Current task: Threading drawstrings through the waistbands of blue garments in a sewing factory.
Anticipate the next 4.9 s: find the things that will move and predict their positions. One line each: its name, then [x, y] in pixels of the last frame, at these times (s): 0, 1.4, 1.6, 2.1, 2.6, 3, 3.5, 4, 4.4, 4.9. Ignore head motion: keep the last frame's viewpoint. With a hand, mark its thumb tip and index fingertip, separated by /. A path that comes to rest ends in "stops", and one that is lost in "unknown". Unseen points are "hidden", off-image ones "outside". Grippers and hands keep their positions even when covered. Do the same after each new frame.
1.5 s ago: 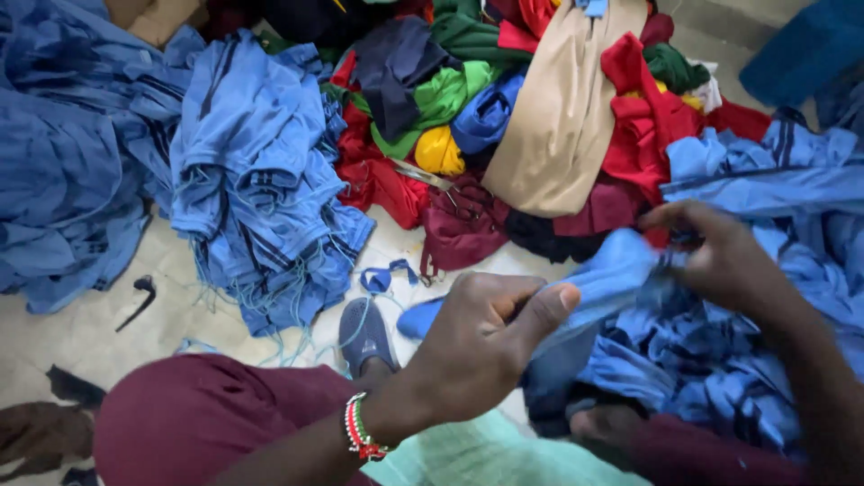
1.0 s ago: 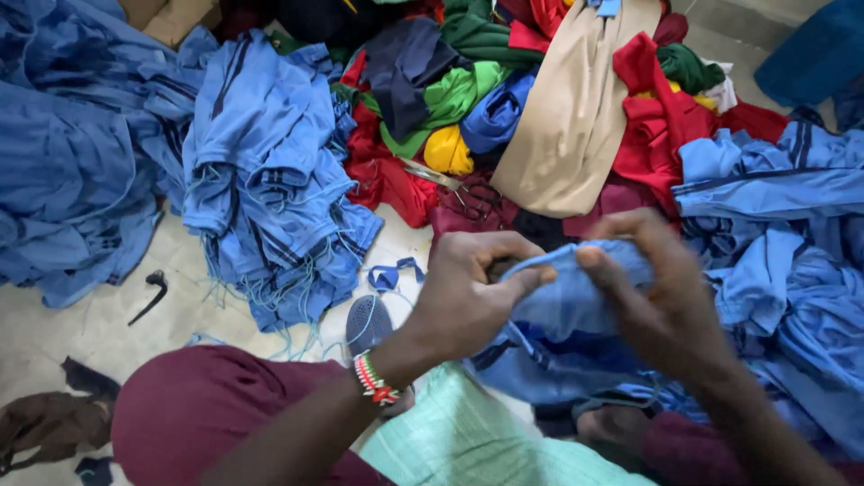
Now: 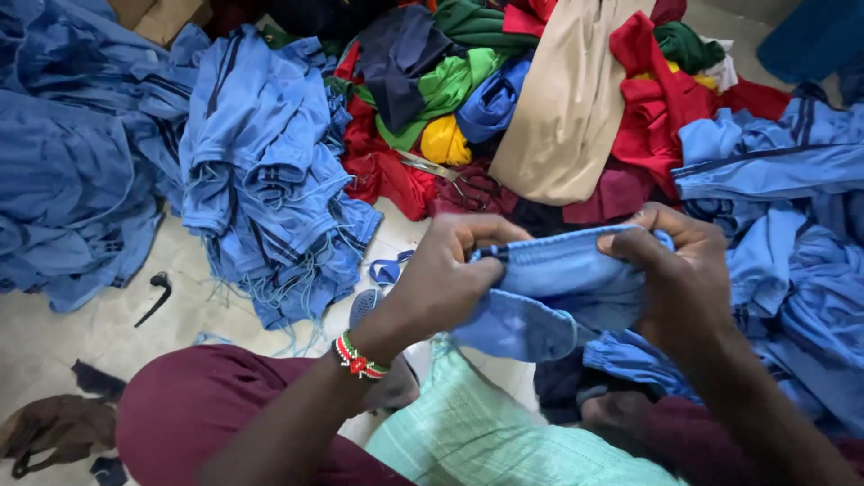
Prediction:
blue shorts with navy stripes: [556, 286] [589, 292] [561, 319] [554, 335] [559, 315] [566, 299] [565, 334] [553, 345] [544, 264] [519, 278]
light blue drawstring cord: [365, 304] [375, 318] [578, 339] [544, 355] [377, 323] [377, 320] [375, 317] [372, 317] [403, 318] [409, 302]
left hand: [497, 271]/[540, 250] [562, 278]/[509, 321] [543, 271]/[510, 304] [554, 280]/[569, 264] [562, 278]/[572, 268] [506, 287]/[540, 257] [551, 303]/[557, 271] [561, 265]/[568, 284] [534, 244]/[535, 205] [553, 215]/[528, 198]
right hand: [606, 239]/[630, 251] [658, 245]/[678, 236] [631, 321]/[616, 235] [553, 294]/[573, 268] [586, 275]/[589, 246] [606, 251]/[613, 248] [559, 291]/[569, 272] [577, 270]/[582, 283] [573, 229]/[558, 240] [509, 281]/[504, 229]

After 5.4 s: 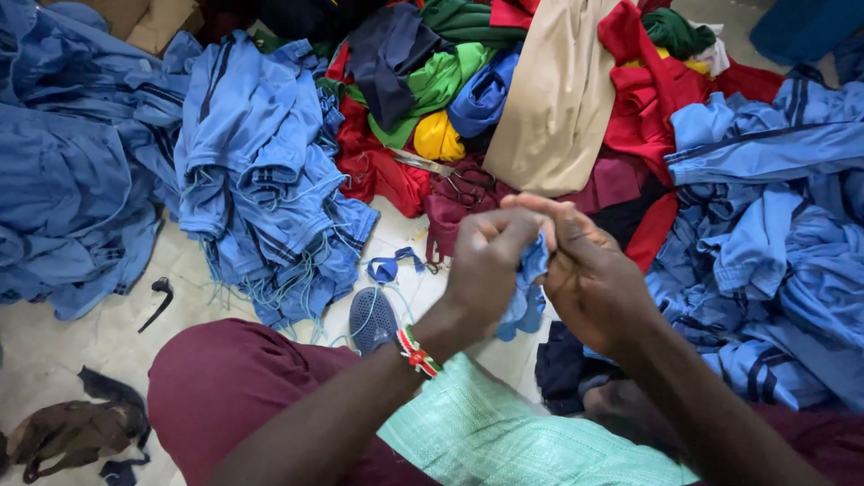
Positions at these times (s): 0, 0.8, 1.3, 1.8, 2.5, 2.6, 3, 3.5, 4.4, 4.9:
blue shorts with navy stripes: [527, 283] [536, 328] [529, 325] [465, 281] [535, 294] [532, 291] [523, 292] [513, 295] [505, 284] [497, 287]
long metal threading needle: hidden [636, 218] [627, 251] [645, 277] [633, 249] [636, 231] [616, 234] [615, 241] hidden hidden
light blue drawstring cord: [391, 294] [382, 289] [603, 269] [450, 183] [501, 262] [503, 258] [491, 259] [480, 246] [475, 246] [453, 257]
left hand: [543, 221]/[555, 239] [525, 299]/[503, 305] [537, 309]/[505, 341] [456, 251]/[462, 251] [499, 265]/[504, 257] [495, 261]/[497, 252] [471, 254]/[474, 264] [484, 254]/[472, 257] [478, 233]/[484, 246] [447, 268]/[450, 273]
right hand: [557, 199]/[520, 204] [619, 211]/[587, 229] [636, 217]/[630, 238] [632, 265]/[637, 270] [580, 266]/[623, 251] [582, 266]/[623, 254] [567, 267]/[613, 258] [574, 267]/[596, 264] [486, 200]/[504, 199] [464, 213]/[483, 191]

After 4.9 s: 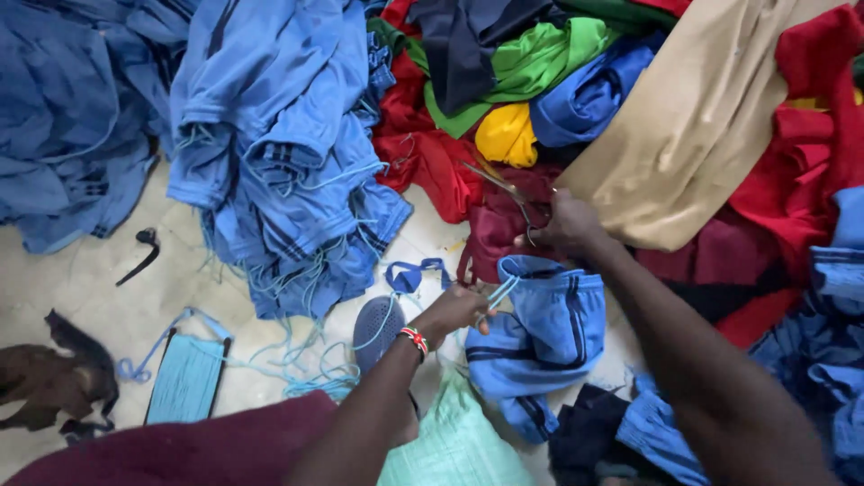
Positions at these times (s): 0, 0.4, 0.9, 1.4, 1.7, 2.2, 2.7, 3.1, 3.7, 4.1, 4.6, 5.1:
blue shorts with navy stripes: [537, 337] [537, 337] [537, 337] [537, 337] [537, 337] [551, 321] outside [223, 54] [276, 44] stops
metal tailor's scissors: [513, 193] [601, 418] [454, 363] [509, 208] [505, 199] stops
long metal threading needle: hidden hidden hidden hidden hidden hidden [529, 446] [602, 437] [719, 434] outside outside outside
light blue drawstring cord: [499, 293] [467, 309] [434, 311] [409, 337] [437, 334] [529, 353] [444, 383] [525, 432] [674, 478] outside outside outside
left hand: [490, 305]/[491, 310] [442, 326]/[447, 332] [414, 322]/[423, 330] [489, 365]/[490, 375] [546, 331]/[551, 340] [534, 292]/[536, 284] [466, 106]/[413, 66] [381, 217]/[321, 182] [752, 470]/[758, 453] outside/[783, 469] outside outside
right hand: [525, 240]/[555, 215] [570, 429]/[607, 421] [463, 406]/[493, 390] [518, 251]/[540, 227] [533, 243]/[552, 251] [519, 370]/[537, 383] [496, 403]/[517, 413] [598, 375]/[615, 397] [810, 409]/[807, 419] outside outside outside

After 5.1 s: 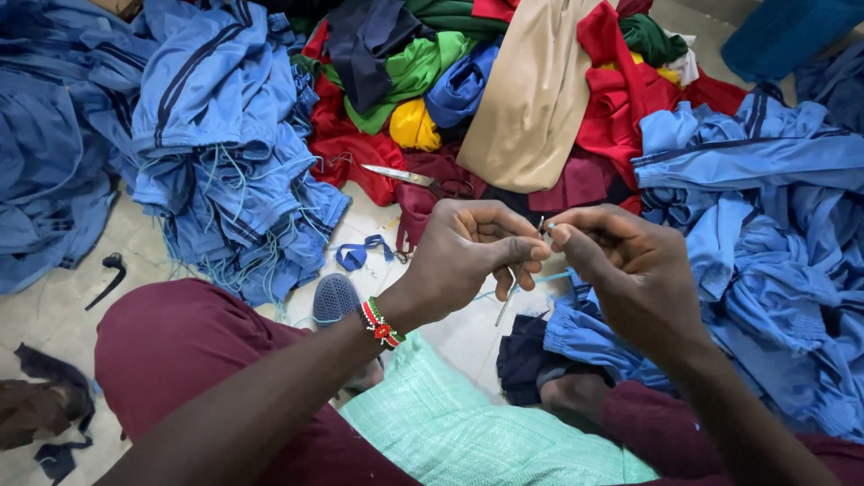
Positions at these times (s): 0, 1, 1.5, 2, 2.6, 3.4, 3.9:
blue shorts with navy stripes: [745, 162] [745, 162] [745, 162] [745, 162] [745, 162] [614, 240] [477, 256]
long metal threading needle: [518, 277] [525, 276] [525, 240] [532, 256] [637, 265] [651, 279] [690, 246]
light blue drawstring cord: [547, 278] [541, 278] [559, 234] [582, 274] [558, 309] [619, 333] [626, 323]
left hand: [547, 249]/[541, 247] [568, 246]/[559, 243] [552, 250]/[557, 232] [548, 259]/[558, 257] [675, 183]/[666, 181] [467, 224]/[460, 225] [532, 298]/[494, 271]
right hand: [558, 237]/[547, 233] [564, 237]/[561, 232] [582, 222]/[571, 229] [637, 239]/[643, 218] [653, 273]/[659, 303] [652, 306]/[668, 302] [721, 260]/[729, 290]

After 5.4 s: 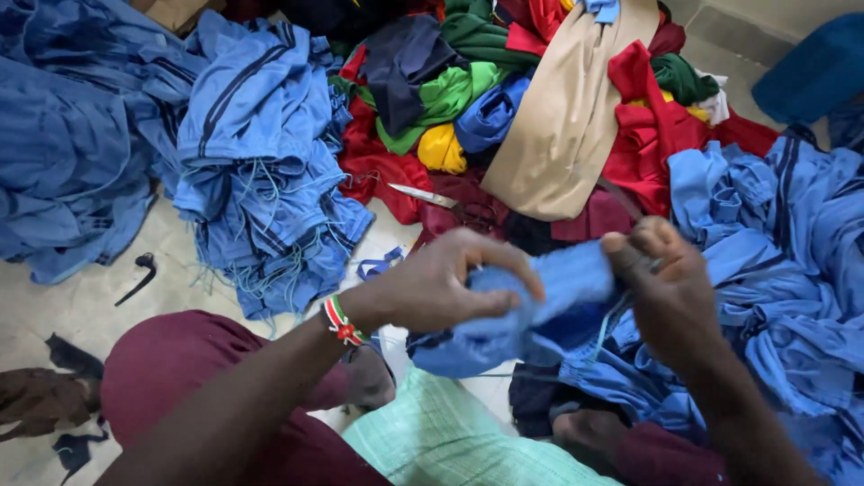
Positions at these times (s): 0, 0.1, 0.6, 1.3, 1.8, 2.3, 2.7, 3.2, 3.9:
blue shorts with navy stripes: [527, 311] [515, 324] [494, 314] [489, 353] [523, 316] [525, 310] [528, 308] [525, 301] [525, 319]
long metal threading needle: [624, 205] [578, 217] [564, 267] hidden hidden hidden hidden hidden hidden
light blue drawstring cord: [605, 331] [602, 330] [586, 347] hidden hidden hidden hidden [582, 291] [590, 388]
left hand: [506, 291]/[541, 292] [526, 305]/[549, 298] [520, 283]/[544, 263] [537, 292]/[544, 266] [489, 268]/[536, 234] [517, 261]/[538, 234] [535, 262]/[540, 258] [526, 258]/[499, 278] [543, 265]/[551, 252]
right hand: [616, 241]/[631, 259] [612, 241]/[606, 275] [601, 271]/[620, 318] [531, 292]/[508, 281] [546, 251]/[550, 244] [521, 270]/[535, 238] [557, 249]/[557, 255] [586, 250]/[566, 287] [537, 257]/[554, 270]

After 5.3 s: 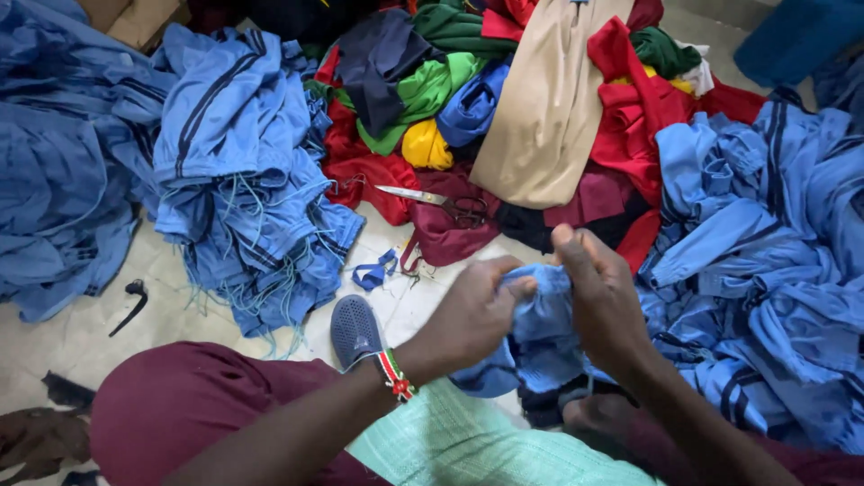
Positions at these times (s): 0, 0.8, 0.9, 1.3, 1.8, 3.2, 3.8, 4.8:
blue shorts with navy stripes: [533, 331] [562, 292] [554, 296] [530, 320] [540, 335] [548, 333] [553, 297] [521, 330]
light blue drawstring cord: [589, 378] [366, 364] [398, 365] [584, 368] [477, 393] [369, 365] [365, 366] [339, 357]
left hand: [538, 282]/[535, 297] [542, 295]/[492, 327] [530, 284]/[484, 314] [516, 267]/[518, 271] [527, 289]/[541, 278] [546, 289]/[519, 331] [539, 305]/[483, 347] [517, 281]/[536, 261]
right hand: [559, 238]/[551, 277] [638, 251]/[650, 245] [631, 277]/[632, 250] [558, 271]/[569, 274] [534, 290]/[531, 267] [616, 244]/[553, 291] [624, 273]/[631, 261] [517, 275]/[525, 258]

